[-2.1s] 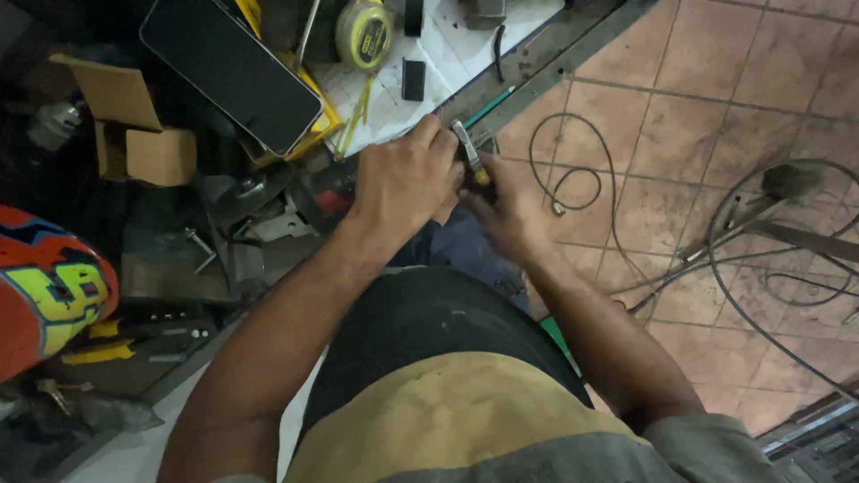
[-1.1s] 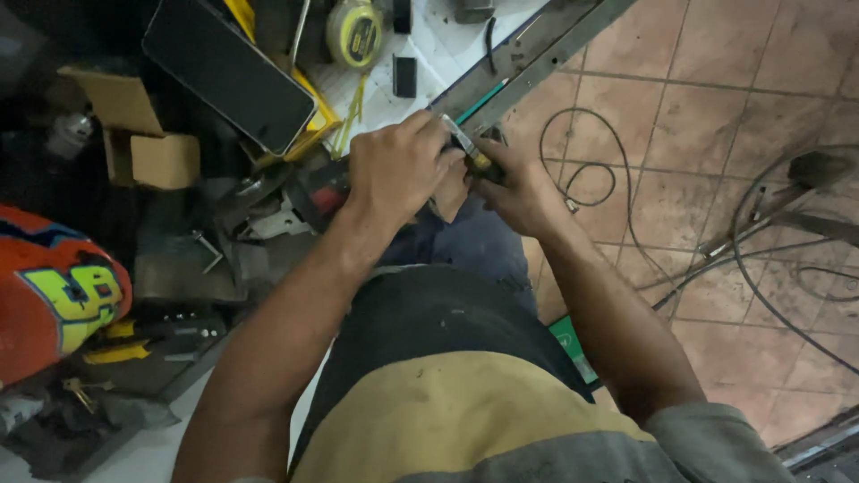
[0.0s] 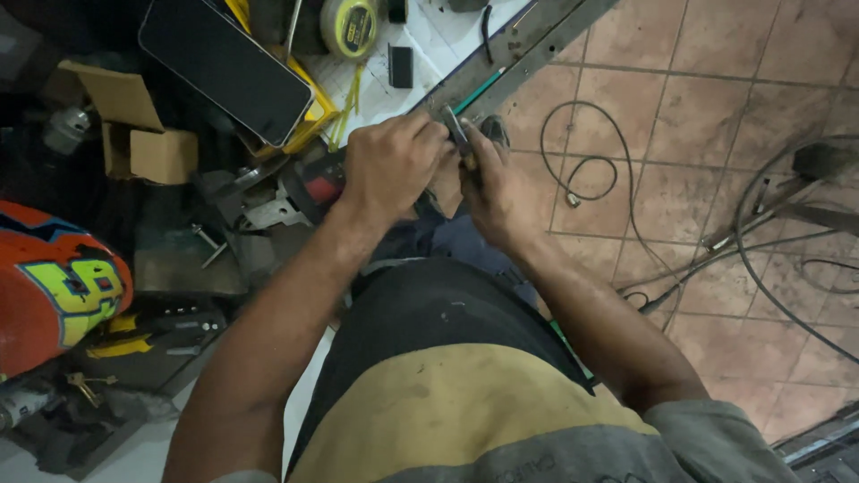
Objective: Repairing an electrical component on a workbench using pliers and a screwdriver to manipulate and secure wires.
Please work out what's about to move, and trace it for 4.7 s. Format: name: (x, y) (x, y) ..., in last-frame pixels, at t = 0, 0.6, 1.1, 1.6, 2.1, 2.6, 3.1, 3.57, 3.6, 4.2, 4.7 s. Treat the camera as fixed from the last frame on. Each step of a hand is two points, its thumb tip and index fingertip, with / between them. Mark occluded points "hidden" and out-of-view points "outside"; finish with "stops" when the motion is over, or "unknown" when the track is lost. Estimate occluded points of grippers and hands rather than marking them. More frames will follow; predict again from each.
yellow-handled pliers: (466, 150) (467, 155) (469, 152) (466, 156) (471, 148) (503, 133) (517, 150) (517, 159) (518, 159) (539, 161) (493, 183)
opened angle grinder with red switch: (322, 178) (322, 178) (319, 173) (319, 177) (323, 176) (336, 169) (332, 153) (343, 149) (343, 150) (361, 166) (277, 167)
left hand: (449, 137)/(433, 142) (461, 152)/(432, 143) (464, 132)/(437, 140) (463, 136)/(429, 138) (392, 112)/(389, 104) (398, 172)/(390, 118) (399, 163)/(386, 106) (419, 141)/(397, 95) (424, 138)/(397, 95) (444, 151)/(433, 81) (308, 179)/(294, 89)
right hand: (463, 173)/(463, 124) (455, 171)/(456, 124) (446, 176)/(453, 130) (450, 170)/(469, 130) (467, 170)/(465, 119) (502, 154)/(506, 94) (505, 172)/(499, 142) (509, 180)/(510, 143) (510, 180)/(510, 143) (513, 193)/(508, 186) (461, 219)/(462, 207)

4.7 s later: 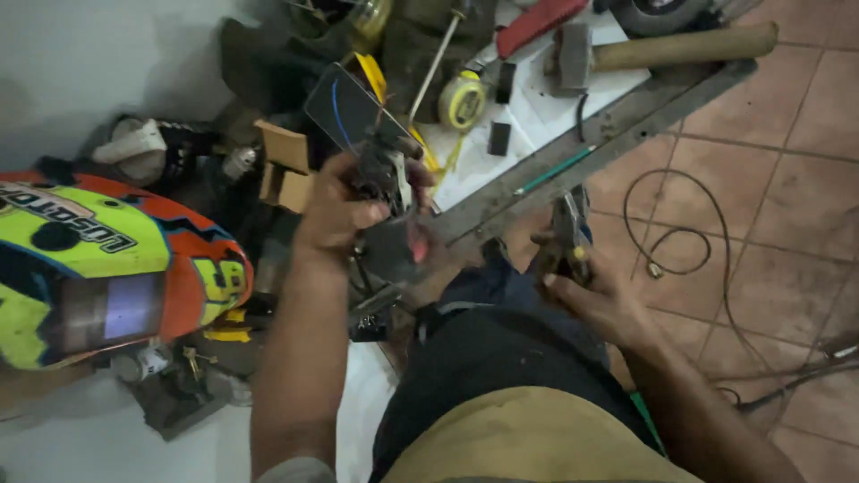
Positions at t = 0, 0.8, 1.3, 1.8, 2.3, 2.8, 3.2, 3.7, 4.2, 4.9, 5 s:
yellow-handled pliers: (569, 248) (564, 246) (595, 241) (582, 214) (571, 205) (575, 198) (572, 198) (576, 194) (570, 194) (568, 207) (569, 207)
opened angle grinder with red switch: (392, 215) (387, 229) (435, 220) (441, 216) stops
left hand: (414, 228)/(416, 157) (395, 214)/(423, 156) (504, 213)/(509, 160) (559, 174)/(552, 152) (556, 175)/(549, 173) (556, 181)/(554, 160) (556, 181)/(552, 166) (565, 174)/(542, 172) (559, 189)/(548, 171) (569, 189)/(545, 174) (570, 190)/(545, 174)
right hand: (533, 276)/(536, 265) (540, 288)/(544, 276) (584, 281)/(592, 225) (577, 248)/(584, 194) (563, 239)/(571, 186) (563, 229)/(568, 194) (571, 243)/(577, 182) (572, 231)/(580, 186) (564, 232)/(571, 178) (554, 241)/(571, 196) (555, 240)/(577, 196)

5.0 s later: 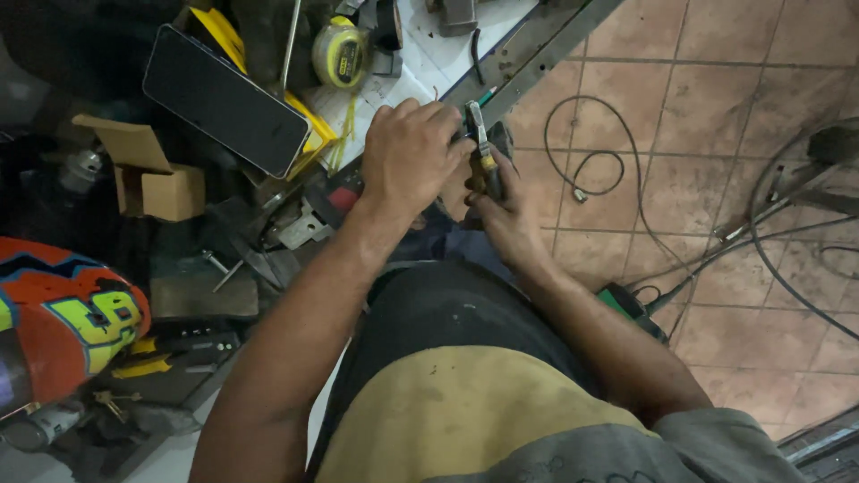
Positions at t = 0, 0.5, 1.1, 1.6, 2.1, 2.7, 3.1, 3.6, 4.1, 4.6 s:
yellow-handled pliers: (485, 158) (481, 153) (521, 138) (517, 139) (488, 137) (483, 134) (465, 138) (467, 134) (476, 122) (476, 126)
left hand: (481, 142)/(453, 128) (474, 131)/(456, 139) (481, 141)/(448, 129) (415, 116)/(407, 102) (444, 114)/(437, 103) (442, 124)/(432, 115) (441, 119)/(434, 118) (446, 121)/(437, 107) (445, 112)/(439, 91) (443, 118)/(430, 114)
right hand: (477, 196)/(490, 146) (483, 192)/(487, 132) (490, 182)/(502, 145) (521, 173)/(521, 126) (508, 179)/(489, 118) (490, 175)/(486, 117) (473, 180)/(464, 116) (474, 169)/(471, 118) (492, 159)/(475, 105) (488, 168)/(492, 97)

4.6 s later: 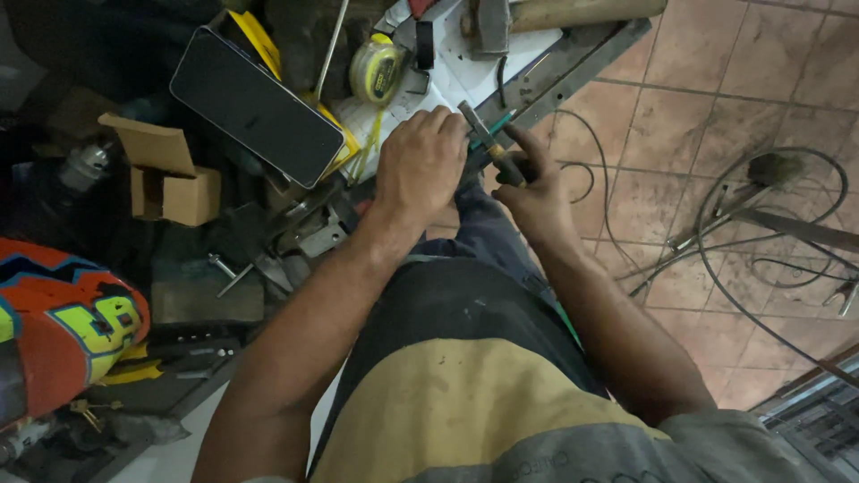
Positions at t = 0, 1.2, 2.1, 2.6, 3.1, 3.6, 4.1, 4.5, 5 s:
yellow-handled pliers: (494, 149) (491, 154) (509, 182) (497, 162) (555, 96) (489, 84) stops
opened angle grinder with red switch: (360, 205) (357, 208) (358, 205) (358, 208) (357, 203) (372, 209) (383, 203) stops
red utility knife: (416, 7) (416, 7) (416, 7) (416, 7) (416, 7) outside (564, 101) (499, 166) (496, 162)
left hand: (466, 140)/(456, 136) (470, 149)/(460, 134) (463, 149)/(450, 142) (467, 146)/(456, 138) (472, 134)/(473, 124) (464, 139)/(457, 128) (466, 144)/(467, 122) (464, 142)/(466, 130) (465, 135)/(473, 119)
right hand: (503, 189)/(512, 124) (479, 183)/(488, 141) (519, 219)/(519, 159) (504, 202)/(498, 142) (558, 128)/(549, 78) outside (545, 111)/(558, 83) (492, 176)/(511, 151) (485, 172)/(505, 145)

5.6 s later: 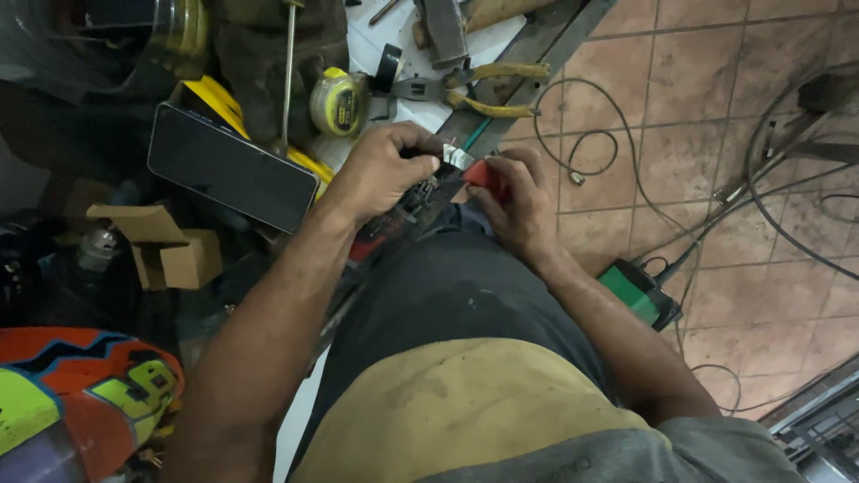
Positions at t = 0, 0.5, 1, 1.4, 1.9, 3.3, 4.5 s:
red utility knife: (483, 174) (481, 183) (477, 182) (476, 180) (482, 186) (500, 181) (478, 190)
right hand: (473, 185)/(492, 156) (471, 194)/(489, 166) (466, 192)/(486, 164) (465, 189)/(488, 164) (475, 198)/(493, 169) (487, 190)/(509, 163) (464, 198)/(486, 170)

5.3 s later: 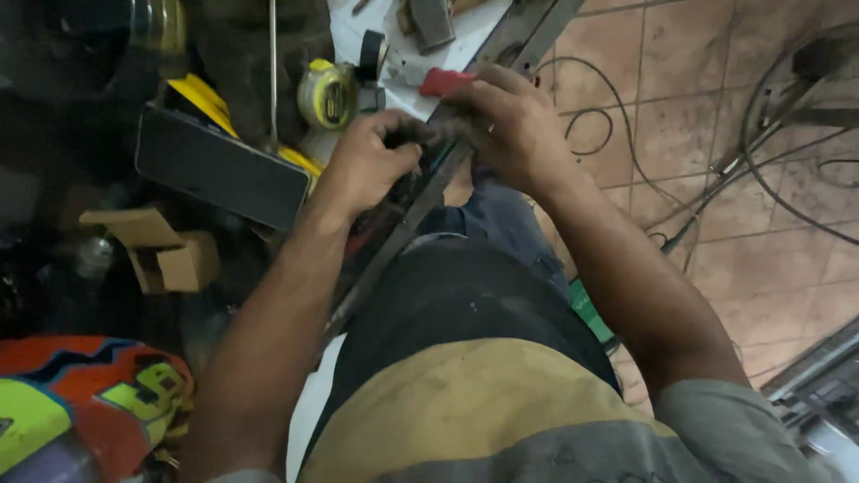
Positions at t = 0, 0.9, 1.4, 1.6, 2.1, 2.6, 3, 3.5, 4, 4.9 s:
yellow-handled pliers: (545, 55) (545, 55) (545, 55) (545, 55) (512, 67) (505, 86) (505, 100) (531, 94) (615, 94) hidden
opened angle grinder with red switch: (362, 231) hidden hidden hidden hidden hidden hidden hidden hidden outside
red utility knife: (450, 85) (471, 96) stops
black grinder end housing with power cord: hidden (447, 115) (447, 115) (447, 115) (447, 115) (447, 115) (447, 115) (441, 121) (473, 111) outside
left hand: (419, 147)/(427, 138) (600, 176)/(580, 181) (513, 142)/(504, 141) (507, 119)/(502, 118) (497, 83)/(491, 69) (510, 95)/(496, 103) (499, 106)/(494, 115) (468, 110)/(446, 110) (485, 106)/(463, 102) unknown
right hand: (455, 120)/(448, 89) (649, 171)/(645, 169) (557, 148)/(554, 143) (548, 137)/(545, 131) (552, 112)/(548, 104) (523, 101)/(520, 92) (506, 105)/(504, 82) (513, 111)/(509, 98) (553, 137)/(548, 132) outside

